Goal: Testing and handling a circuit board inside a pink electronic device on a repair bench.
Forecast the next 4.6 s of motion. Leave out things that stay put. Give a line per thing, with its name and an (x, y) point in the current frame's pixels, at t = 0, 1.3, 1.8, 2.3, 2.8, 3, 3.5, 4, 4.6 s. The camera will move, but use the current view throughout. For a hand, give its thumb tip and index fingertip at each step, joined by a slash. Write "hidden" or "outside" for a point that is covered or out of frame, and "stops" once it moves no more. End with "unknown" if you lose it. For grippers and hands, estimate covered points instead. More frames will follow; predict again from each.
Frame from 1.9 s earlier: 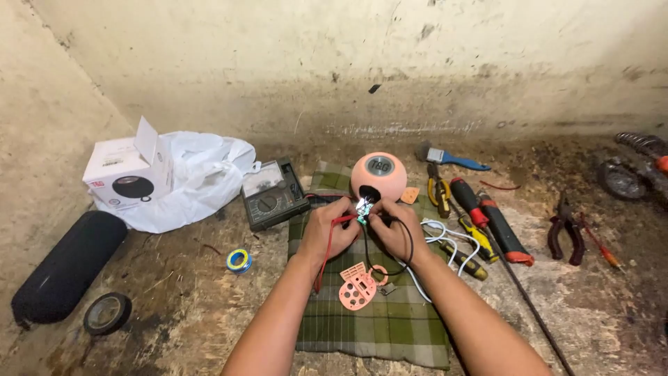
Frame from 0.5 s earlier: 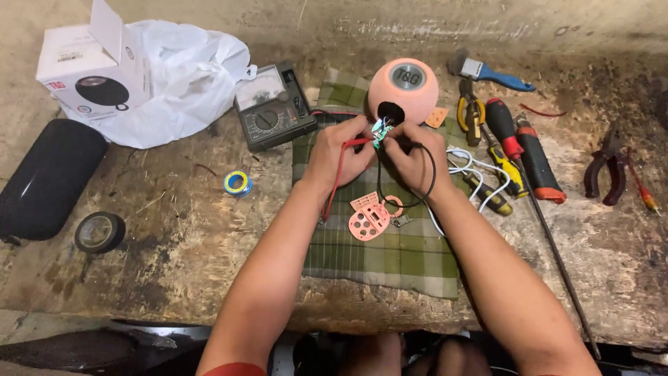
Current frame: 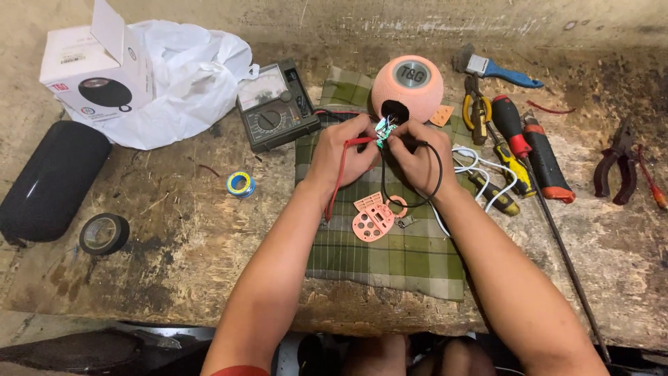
red multimeter probe: (361, 140) (360, 140) (360, 139) (361, 139) (361, 140) (359, 139) (358, 139) (349, 128) (352, 131)
left hand: (375, 144)/(373, 139) (372, 141)/(370, 141) (373, 142)/(370, 139) (374, 142)/(373, 138) (374, 142)/(372, 140) (372, 142)/(371, 140) (371, 143)/(370, 139) (366, 133)/(364, 128) (367, 137)/(366, 133)

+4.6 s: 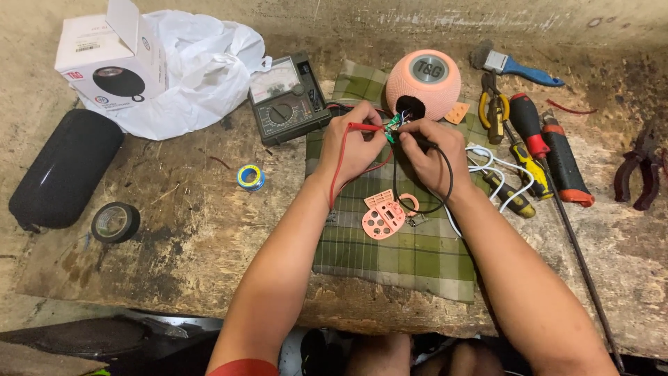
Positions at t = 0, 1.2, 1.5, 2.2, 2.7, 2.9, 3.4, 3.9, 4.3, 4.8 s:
red multimeter probe: (365, 126) (366, 125) (363, 122) (366, 124) (367, 124) (365, 124) (356, 114) (374, 139) (376, 161) (376, 161)
black multimeter probe: (422, 140) (427, 143) (430, 142) (420, 141) (438, 139) (440, 139) (464, 137) (481, 131) (453, 130) (438, 131)
left hand: (380, 133)/(379, 129) (381, 133)/(378, 128) (378, 129)/(377, 123) (382, 132)/(379, 127) (382, 132)/(380, 127) (383, 132)/(379, 126) (372, 113)/(368, 108) (368, 130)/(382, 122) (350, 117)/(355, 127) (368, 142)/(359, 135)
right hand: (405, 133)/(399, 129) (407, 133)/(401, 130) (411, 133)/(407, 131) (404, 134)/(398, 131) (419, 129)/(414, 128) (422, 130)/(416, 131) (452, 111)/(432, 135) (483, 108)/(453, 116) (430, 116)/(429, 112) (425, 121)/(415, 130)

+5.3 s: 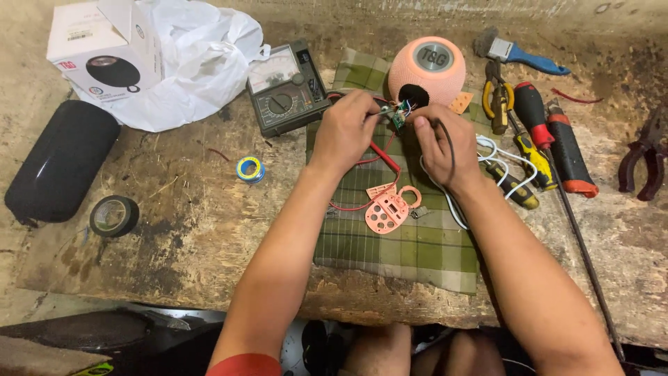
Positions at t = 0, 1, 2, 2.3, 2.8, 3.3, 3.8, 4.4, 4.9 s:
black multimeter probe: (431, 119) (441, 112) (433, 124) (431, 130) (416, 132) (414, 132) (414, 131) (409, 150) (395, 154)
main green circuit board: (400, 114) (402, 114) (410, 107) (414, 105) (402, 115) stops
left hand: (375, 116)/(375, 113) (376, 111)/(372, 92) (368, 102)/(359, 94) (369, 105)/(362, 98) (370, 112)/(367, 107) (370, 112)/(368, 101) (375, 110)/(370, 97) (373, 109)/(368, 94) (368, 106)/(361, 93)
right hand: (419, 113)/(407, 118) (436, 106)/(426, 111) (422, 115)/(419, 115) (430, 111)/(426, 110) (408, 131)/(412, 113) (410, 132)/(411, 117) (410, 134)/(411, 114) (397, 143)/(403, 133) (396, 163)/(394, 146)

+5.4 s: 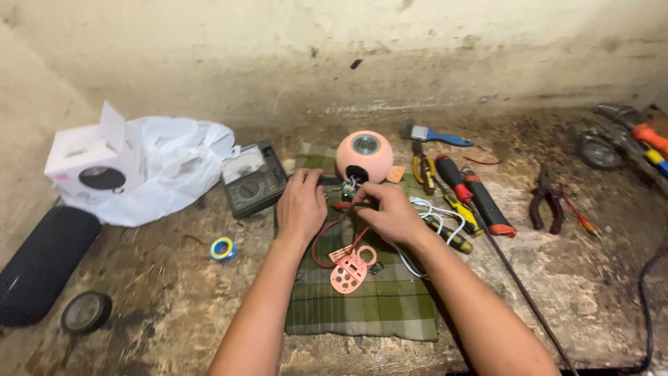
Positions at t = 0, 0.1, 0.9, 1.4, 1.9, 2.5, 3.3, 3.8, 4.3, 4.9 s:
red multimeter probe: (342, 207) (342, 207) (330, 187) (311, 184) (347, 190) (348, 189) (334, 188) (333, 197) stops
black multimeter probe: (364, 204) (368, 202) (390, 199) (373, 195) (378, 205) (378, 205) (379, 204) (385, 196) (376, 200) (373, 201)
left hand: (318, 186)/(322, 174) (336, 203)/(346, 187) (347, 185)/(345, 180) (330, 180)/(330, 177) (260, 189)/(237, 185) (246, 183)/(257, 182) (348, 185)/(351, 176) (347, 195)/(351, 189) (343, 196)/(346, 195) (342, 197)/(345, 195)
right hand: (358, 212)/(354, 205) (362, 208)/(359, 203) (369, 187)/(365, 186) (362, 190)/(356, 174) (367, 193)/(361, 187) (368, 194)/(361, 187) (371, 198)/(359, 178) (369, 190)/(367, 187) (362, 196)/(358, 194) (358, 197)/(353, 194)

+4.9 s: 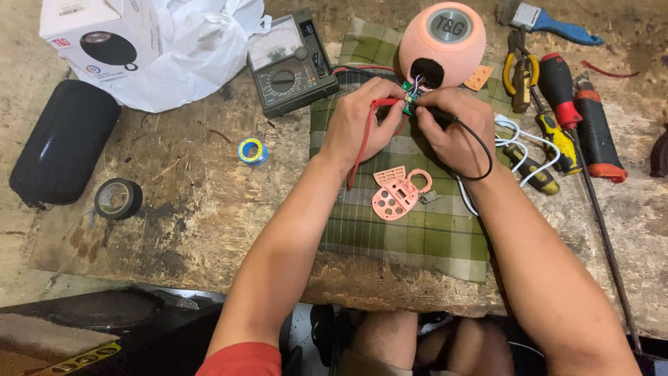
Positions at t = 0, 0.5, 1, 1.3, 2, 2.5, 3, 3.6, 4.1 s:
black multimeter probe: (440, 113) (438, 116) (434, 115) (434, 115) (433, 114) (433, 117) (428, 112) stops

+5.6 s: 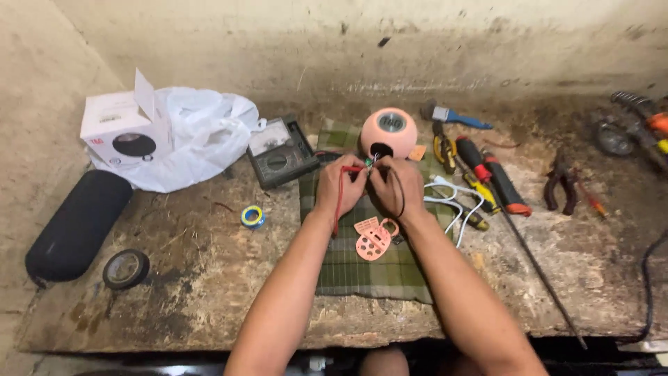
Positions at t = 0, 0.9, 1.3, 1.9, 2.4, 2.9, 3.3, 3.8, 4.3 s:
black multimeter probe: (384, 170) (389, 168) (410, 164) (412, 165) (401, 168) (402, 167) (412, 167) (404, 168) (402, 168)
left hand: (366, 172)/(362, 169) (366, 172)/(364, 169) (363, 161)/(363, 158) (357, 160)/(358, 152) (360, 163)/(361, 154) (361, 167)/(363, 159) (359, 161)/(360, 154) (362, 161)/(363, 160) (359, 161)/(360, 163)
right hand: (374, 171)/(376, 168) (379, 169)/(379, 167) (394, 155)/(393, 156) (397, 155)/(394, 160) (388, 157)/(386, 161) (394, 163)/(393, 163) (401, 160)/(398, 163) (393, 160)/(387, 163) (391, 161)/(385, 165)

